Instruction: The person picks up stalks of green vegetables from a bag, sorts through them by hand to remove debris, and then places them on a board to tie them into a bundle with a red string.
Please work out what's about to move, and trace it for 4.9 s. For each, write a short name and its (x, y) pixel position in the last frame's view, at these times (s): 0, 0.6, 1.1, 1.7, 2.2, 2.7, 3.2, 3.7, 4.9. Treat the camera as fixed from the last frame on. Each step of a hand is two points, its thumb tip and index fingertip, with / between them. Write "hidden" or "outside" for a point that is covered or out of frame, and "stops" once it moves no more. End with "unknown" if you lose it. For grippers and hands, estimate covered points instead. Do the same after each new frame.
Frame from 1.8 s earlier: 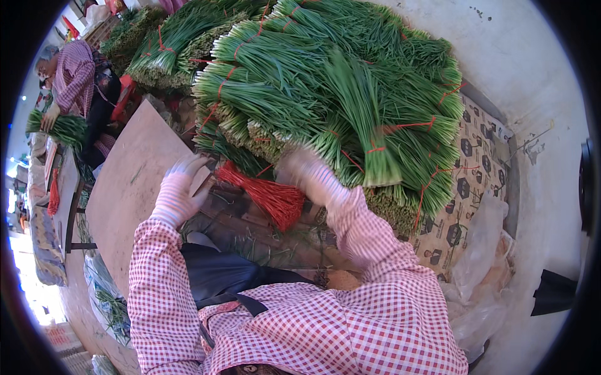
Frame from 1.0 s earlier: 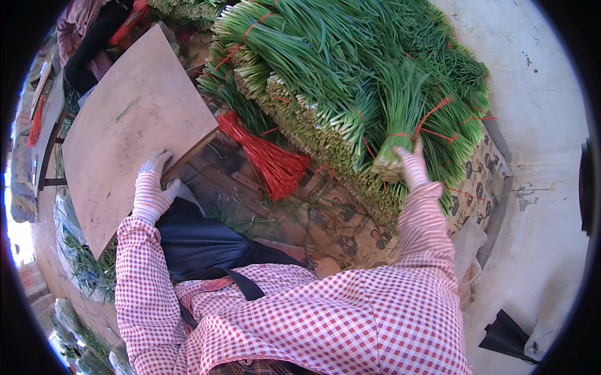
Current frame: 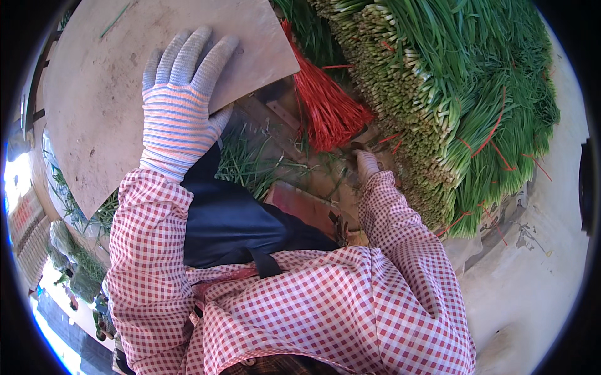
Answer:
single red string: hidden (359, 160) (266, 182) (67, 172) stops
loose bunch of green chives: hidden hidden hidden hidden hidden (232, 326) (232, 326) (241, 317) (238, 311)
left hand: (214, 100)/(231, 39) (223, 95)/(232, 37) (218, 105)/(198, 47) (124, 230)/(97, 228) (202, 323)/(182, 319) (221, 336)/(213, 338) (272, 324)/(267, 322) (274, 327)/(269, 329) (272, 328)/(269, 330)
right hand: (352, 149)/(349, 146) (363, 175)/(368, 171) (305, 166)/(305, 148) (105, 39)/(102, 17) (62, 226)/(44, 208) (162, 296)/(162, 290) (229, 327)/(224, 329) (246, 321)/(240, 327) (241, 310)/(243, 315)

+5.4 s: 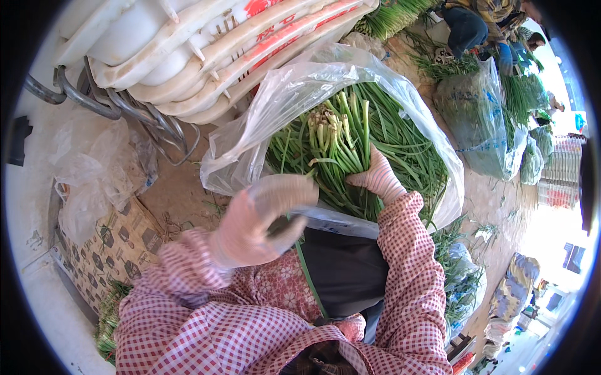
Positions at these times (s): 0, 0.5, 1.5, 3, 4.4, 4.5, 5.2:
loose bunch of green chives: (346, 157) (343, 160) (427, 211) (402, 373) (431, 366) (431, 368) outside
left hand: (302, 220)/(299, 181) (329, 164)/(309, 123) (425, 234)/(436, 176) (385, 330)/(399, 322) outside/(430, 359) outside/(435, 356) (420, 361)/(427, 354)
right hand: (343, 179)/(353, 138) (348, 189)/(360, 135) (421, 206)/(442, 181) outside (445, 361)/(465, 358) (447, 363)/(464, 361) outside

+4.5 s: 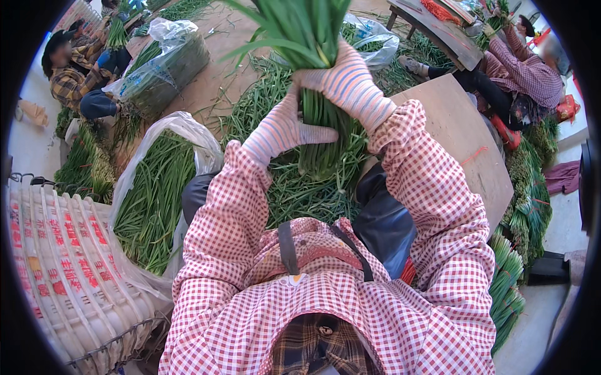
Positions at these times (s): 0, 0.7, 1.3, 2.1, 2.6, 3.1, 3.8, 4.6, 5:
loose bunch of green chives: (319, 89) (363, 57) (418, 39) (426, 56) (407, 65) (426, 69) (410, 66) (406, 67) (411, 47)
left hand: (336, 138)/(320, 80) (311, 111)/(321, 94) (283, 143)/(288, 151) (317, 155)/(315, 156) (345, 104)/(324, 99) (321, 126)/(306, 114) (329, 110)/(336, 116) (344, 127)/(354, 138) (324, 161)/(311, 148)
right hand: (288, 75)/(299, 36) (390, 3)/(390, 1) (446, 0)/(443, 2) (460, 21)/(457, 23) (428, 26)/(432, 24) (459, 30)/(454, 30) (449, 24)/(446, 25) (434, 30)/(433, 31) (456, 11)/(448, 11)

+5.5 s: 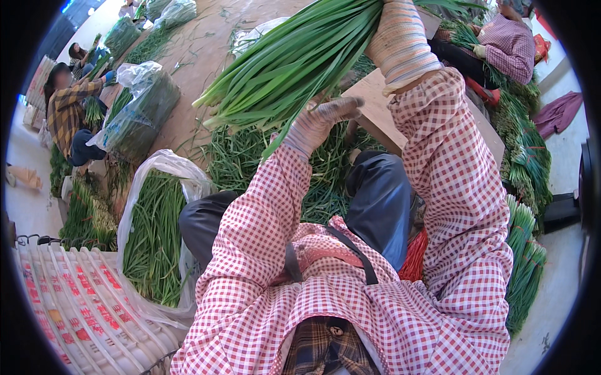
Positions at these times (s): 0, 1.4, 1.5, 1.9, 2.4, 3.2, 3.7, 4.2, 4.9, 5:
loose bunch of green chives: (315, 49) (341, 60) (337, 64) (344, 51) (341, 50) (250, 163) (251, 249) (273, 241) stops
left hand: (350, 106)/(341, 70) (309, 144)/(317, 147) (300, 131)/(314, 141) (301, 209)/(288, 184) (300, 191)/(305, 179) (244, 151)/(268, 138) (258, 294)/(261, 252) (277, 281)/(279, 247) (272, 274)/(267, 248) (274, 271)/(266, 246)
right hand: outside (358, 14)/(358, 15) (353, 19)/(352, 17) (367, 4)/(371, 2) (370, 9)/(368, 9) (269, 208)/(246, 194) (312, 181)/(299, 171) (285, 209)/(277, 194) (296, 140)/(291, 138) (301, 126)/(296, 124)

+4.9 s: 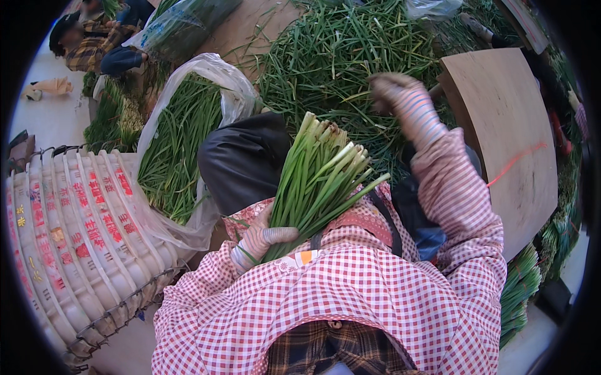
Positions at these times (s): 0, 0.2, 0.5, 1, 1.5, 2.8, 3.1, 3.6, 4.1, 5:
loose bunch of green chives: (308, 195) (307, 194) (310, 187) (310, 187) (313, 188) (306, 183) (303, 183) (300, 185) (306, 187) (305, 188)
left hand: (298, 234)/(301, 198) (301, 232)/(301, 195) (307, 228)/(299, 189) (309, 232)/(292, 187) (304, 227)/(299, 188) (283, 205)/(297, 197) (281, 204)/(294, 192) (277, 207)/(289, 195) (288, 211)/(292, 193) (282, 204)/(294, 195)
right hand: (377, 87)/(372, 81) (392, 74)/(386, 70) (328, 167)/(350, 136) (326, 171)/(340, 137) (333, 155)/(335, 146) (337, 95)/(336, 91) (332, 140)/(320, 131) (325, 141)/(322, 133) (333, 119)/(328, 107) (306, 123)/(303, 116)

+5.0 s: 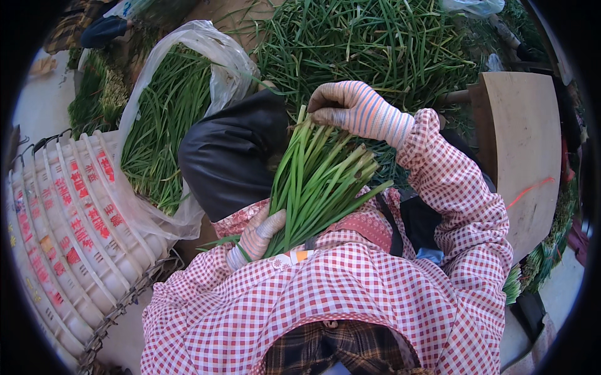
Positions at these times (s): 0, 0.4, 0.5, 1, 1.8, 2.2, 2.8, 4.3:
loose bunch of green chives: (308, 192) (293, 193) (293, 195) (293, 198) (292, 197) (312, 203) (304, 199) (292, 200)
left hand: (283, 212)/(295, 197) (263, 211)/(282, 197) (264, 211)/(285, 197) (267, 212)/(287, 197) (252, 210)/(281, 197) (298, 231)/(301, 195) (285, 196)/(301, 182) (259, 195)/(287, 184)
right hand: (317, 120)/(313, 109) (378, 108)/(372, 88) (357, 160)/(349, 129) (339, 182)/(333, 157) (385, 128)/(374, 95) (354, 162)/(354, 134) (347, 190)/(342, 171) (436, 218)/(403, 206)

